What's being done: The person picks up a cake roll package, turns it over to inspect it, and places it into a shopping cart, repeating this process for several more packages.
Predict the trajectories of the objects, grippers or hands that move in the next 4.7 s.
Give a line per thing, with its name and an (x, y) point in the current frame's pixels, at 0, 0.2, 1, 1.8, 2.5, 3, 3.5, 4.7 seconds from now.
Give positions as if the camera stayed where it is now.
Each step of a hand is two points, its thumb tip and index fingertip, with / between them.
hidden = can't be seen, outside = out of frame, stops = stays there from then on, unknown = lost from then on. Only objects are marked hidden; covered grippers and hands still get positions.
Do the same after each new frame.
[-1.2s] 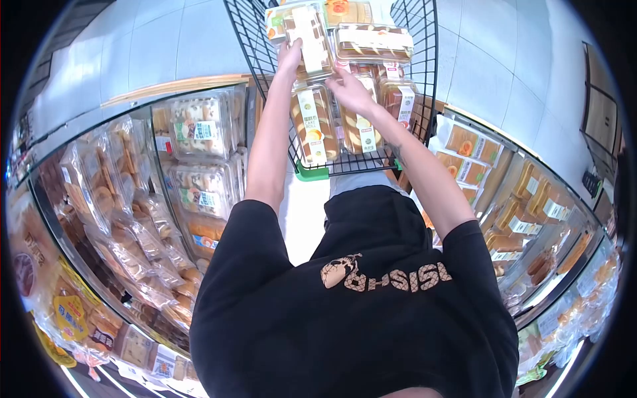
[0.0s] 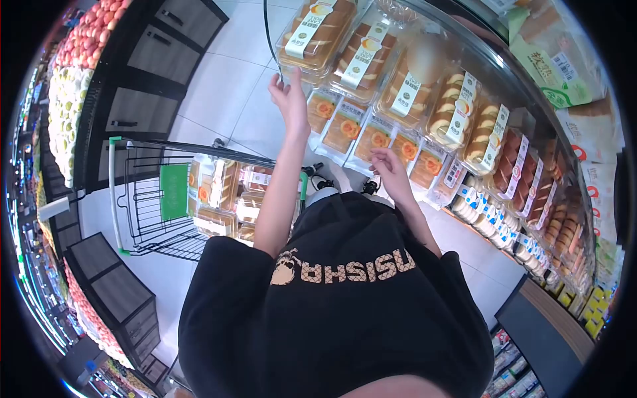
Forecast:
brown cake roll package: (315, 33) (318, 32) (328, 50) (364, 177) (385, 199) (310, 204) (307, 157) (195, 188)
left hand: (297, 71)/(282, 75) (291, 46)/(276, 57) (313, 80)/(309, 82) (341, 171)/(333, 125) (368, 169)/(359, 138) (334, 176)/(324, 137) (316, 212)/(304, 170) (191, 196)/(199, 206)
right hand: (374, 160)/(372, 152) (378, 158)/(376, 151) (354, 99)/(348, 93) (382, 169)/(390, 133) (397, 169)/(413, 150) (359, 204)/(359, 188) (334, 209)/(351, 155) (194, 188)/(199, 177)

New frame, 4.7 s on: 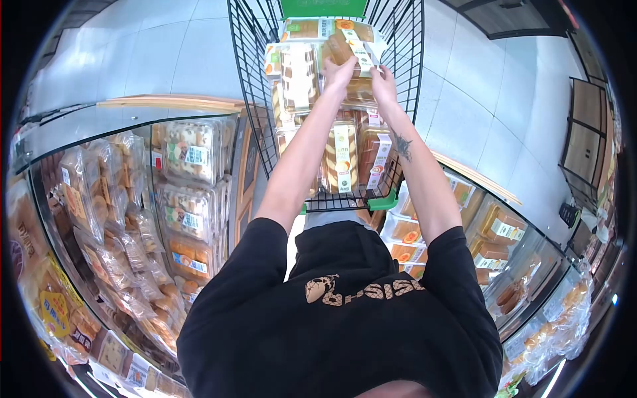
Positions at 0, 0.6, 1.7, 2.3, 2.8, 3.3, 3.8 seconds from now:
brown cake roll package: (351, 48) (362, 45) (378, 45) (378, 45) (378, 45) (378, 45) hidden
wire shopping cart with green trim: (326, 99) (326, 99) (326, 99) (326, 99) (360, 87) (325, 88) (327, 132)
left hand: (357, 58)/(331, 60) (375, 57)/(355, 45) (389, 110)/(390, 102) (434, 269)/(435, 265) (399, 227)/(411, 220) (336, 218)/(340, 201) (326, 236)/(320, 221)
right hand: (372, 67)/(380, 66) (385, 65)/(393, 64) (381, 204)/(383, 195) (426, 263)/(428, 258) (411, 293)/(416, 289) (373, 236)/(379, 224) (359, 228)/(364, 218)

